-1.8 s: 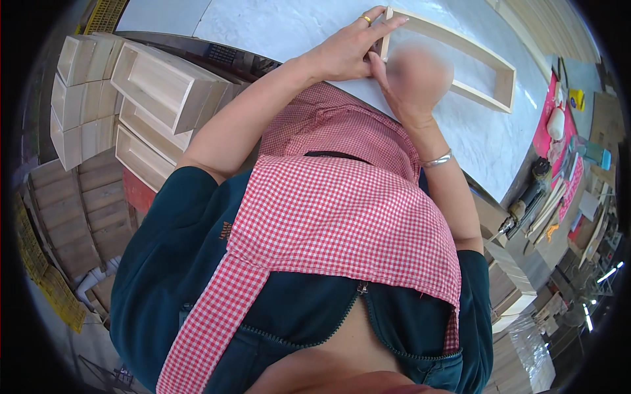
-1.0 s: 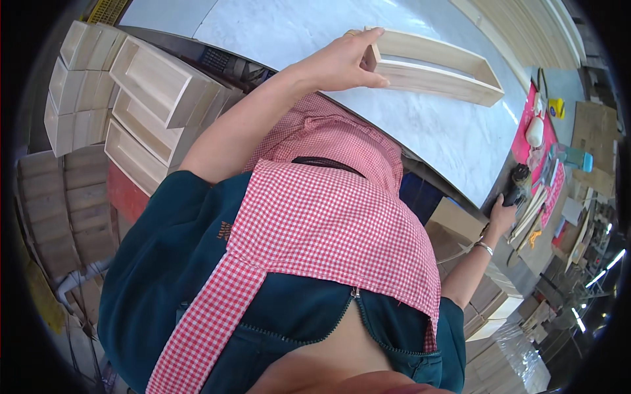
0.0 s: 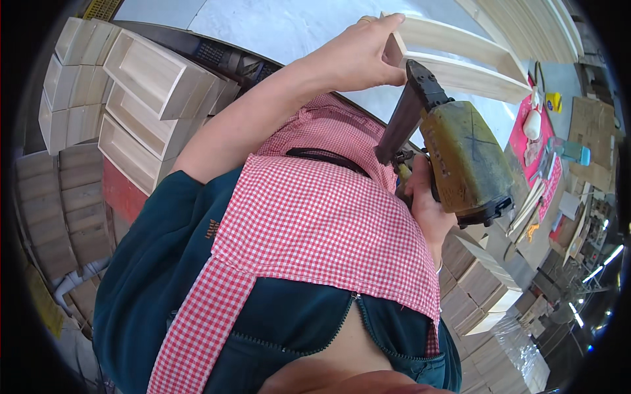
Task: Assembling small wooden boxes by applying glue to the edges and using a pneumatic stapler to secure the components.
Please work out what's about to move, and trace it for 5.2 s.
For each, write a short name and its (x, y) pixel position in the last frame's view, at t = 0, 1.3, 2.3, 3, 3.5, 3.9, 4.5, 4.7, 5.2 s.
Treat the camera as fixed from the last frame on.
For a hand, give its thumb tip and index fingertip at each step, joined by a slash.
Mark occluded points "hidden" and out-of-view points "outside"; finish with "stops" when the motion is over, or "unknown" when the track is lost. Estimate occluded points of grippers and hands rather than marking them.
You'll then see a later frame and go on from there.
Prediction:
rectangular wooden box frame: (457, 57) (449, 37) (449, 39) (406, 46) (404, 33) (403, 35) (399, 49) (386, 43) (385, 38)
gold and black pneumatic stapler: (449, 153) (442, 146) (441, 148) (515, 190) (503, 205) (504, 203) (508, 198) stops
white glue bottle with red nozzle: (532, 123) (532, 123) (532, 123) (532, 123) (532, 123) (534, 122) (561, 131) (513, 87) (384, 46)
left hand: (403, 76)/(397, 27) (410, 53)/(391, 23) (405, 57)/(382, 26) (351, 16)/(332, 37) outside/(309, 8) (403, 46)/(397, 38) (383, 66)/(399, 60) (388, 71)/(405, 57) (384, 106)/(391, 79)
right hand: (418, 159)/(432, 152) (402, 164)/(422, 151) (398, 170)/(419, 146) (503, 202)/(514, 202) (506, 207)/(509, 213) (527, 122)/(536, 131) (559, 135)/(559, 148) (517, 98)/(523, 98) (388, 53)/(412, 32)

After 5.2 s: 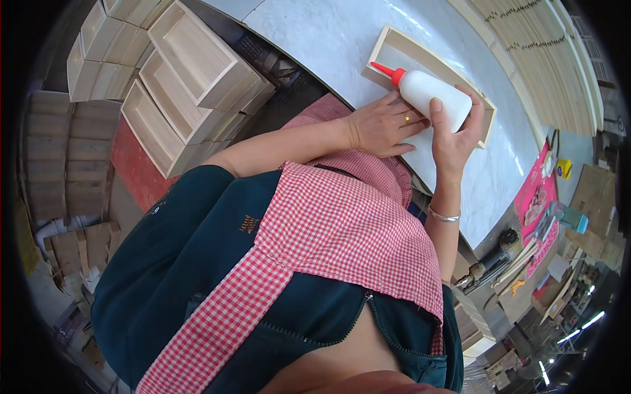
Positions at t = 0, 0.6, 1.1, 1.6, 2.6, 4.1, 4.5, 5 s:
white glue bottle with red nozzle: (431, 98) (435, 68) (458, 73) (504, 126) (512, 184) (505, 185) (512, 192) (541, 191)
left hand: (412, 147)/(425, 124) (411, 147)/(425, 124) (410, 146)/(424, 125) (406, 145)/(422, 124) (407, 143)/(420, 124) (407, 147)/(412, 128) (402, 143)/(409, 126) (405, 131)/(432, 123)
right hand: (431, 102)/(456, 88) (434, 68)/(459, 63) (457, 71)/(479, 74) (507, 123)/(521, 131) (518, 182)/(528, 189) (509, 183)/(519, 190) (514, 192)/(520, 200) (539, 184)/(536, 200)

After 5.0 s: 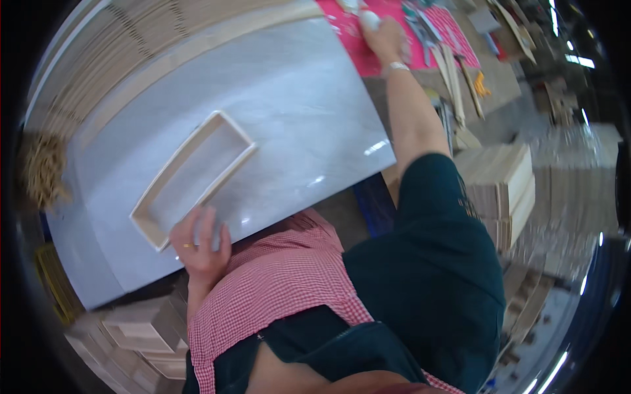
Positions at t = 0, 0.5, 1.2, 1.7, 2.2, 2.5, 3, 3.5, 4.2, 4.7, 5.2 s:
rectangular wooden box frame: (192, 178) (192, 178) (192, 178) (205, 196) (206, 195) (202, 202) (214, 196) (210, 199) hidden hidden hidden
thin wooden panel: hidden hidden (525, 89) (174, 204) (177, 205) (175, 209) (192, 193) (196, 187) stops
left hand: (220, 227)/(210, 210) (190, 208)/(194, 168) (199, 229)/(179, 201) (172, 253)/(154, 247) (163, 244)/(154, 241) (163, 246)/(156, 245) (158, 249)/(150, 247) (161, 255)/(152, 253) (249, 187)/(225, 174) stops
right hand: (363, 20)/(383, 29) (520, 123)/(527, 136) (516, 125)/(532, 122) (227, 190)/(173, 171) (228, 185)/(180, 166) (214, 180)/(181, 167) (286, 168)/(282, 164) (281, 163)/(277, 161) (242, 134)/(241, 125) (248, 137)/(245, 130) (276, 172)/(274, 169)

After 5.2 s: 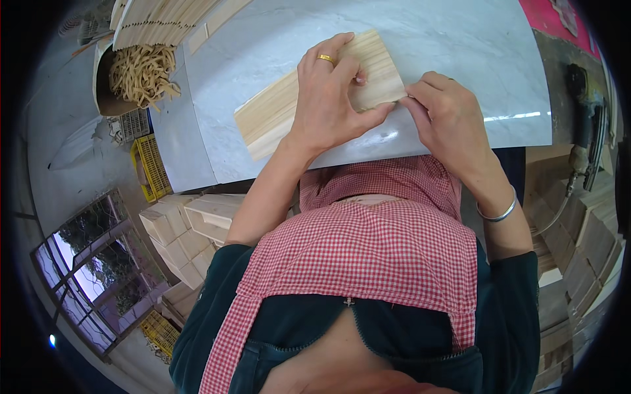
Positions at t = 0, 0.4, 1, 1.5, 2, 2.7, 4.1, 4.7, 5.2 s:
gold and black pneumatic stapler: (586, 113) (586, 113) (586, 113) (581, 103) (600, 103) (459, 123) (421, 85) (384, 29) (387, 28)
thin wooden panel: (315, 94) (318, 92) (314, 95) (313, 100) (313, 100) (322, 101) (320, 101) (326, 105) (324, 107)
left hand: (385, 108)/(358, 88) (381, 108)/(356, 90) (383, 108)/(359, 92) (393, 91)/(361, 77) (391, 99)/(366, 77) (393, 104)/(375, 71) (391, 96)/(370, 62) (390, 96)/(365, 61) (388, 94)/(363, 61)
right hand: (416, 102)/(414, 97) (419, 103)/(414, 93) (384, 59)/(383, 46) (573, 98)/(592, 95) (589, 100)/(597, 114) (465, 145)/(477, 126) (424, 108)/(444, 111) (404, 48)/(429, 57) unknown

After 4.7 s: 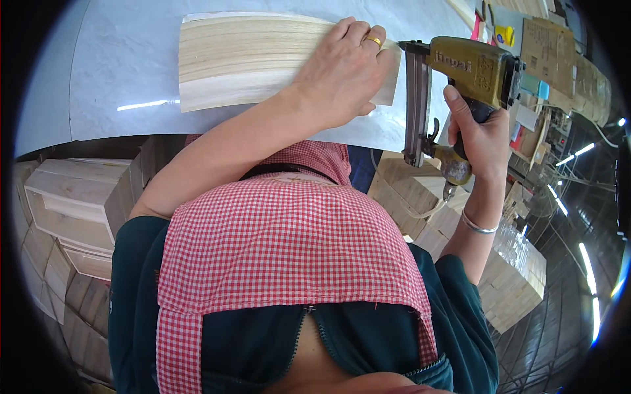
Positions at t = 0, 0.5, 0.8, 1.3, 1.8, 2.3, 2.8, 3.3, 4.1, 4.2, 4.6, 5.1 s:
rectangular wooden box frame: hidden hidden hidden (314, 82) (371, 71) (380, 70) (380, 60) (362, 46) (347, 68) (345, 67) (323, 58) (325, 62)
gold and black pneumatic stapler: (461, 84) (461, 84) (461, 84) (466, 132) (463, 136) (465, 125) (453, 138) (465, 128) (443, 107) (442, 105) (442, 68) (439, 60)
thin wooden panel: (286, 61) (284, 62) (283, 61) (311, 51) (375, 45) (384, 45) (398, 42) (422, 40) (374, 49) (373, 48) (361, 63) (365, 68)
left hand: (366, 89)/(375, 54) (366, 88)/(375, 54) (365, 94)/(379, 53) (232, 95)/(228, 29) (317, 80)/(312, 25) (327, 82)/(315, 22) (320, 89)/(327, 23) (360, 87)/(377, 18) (357, 96)/(370, 6) (356, 96)/(365, 4) (337, 81)/(287, 4) (339, 87)/(293, 9)

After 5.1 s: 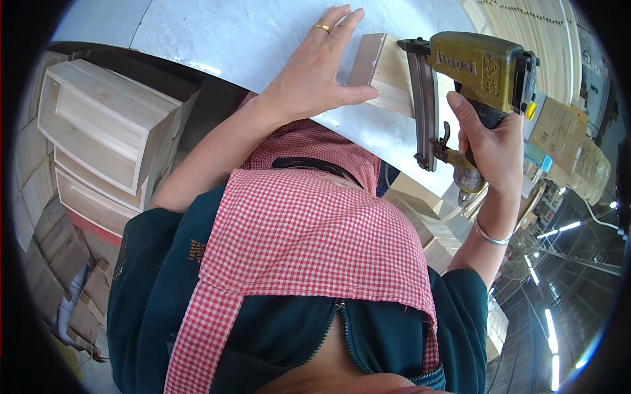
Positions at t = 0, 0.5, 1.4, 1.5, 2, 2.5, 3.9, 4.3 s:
rectangular wooden box frame: (370, 63) (367, 55) (363, 44) (359, 40) (330, 4) outside (64, 126) (64, 126)
gold and black pneumatic stapler: (467, 83) (502, 113) (512, 123) (516, 135) (474, 183) (465, 181) hidden (466, 173)
thin wooden panel: (402, 79) (422, 88) (436, 92) (434, 89) (333, 14) outside (76, 121) hidden
left hand: (375, 88)/(360, 10) (387, 101)/(408, 60) (403, 98)/(429, 76) (404, 94)/(429, 71) outside (174, 36)/(178, 9) (74, 146)/(70, 144) (72, 91)/(70, 78)
right hand: (450, 99)/(458, 102) (485, 121)/(486, 130) (493, 126)/(492, 133) (498, 133)/(496, 143) (462, 182)/(473, 182) (468, 158)/(476, 161) (130, 69)/(143, 58) outside

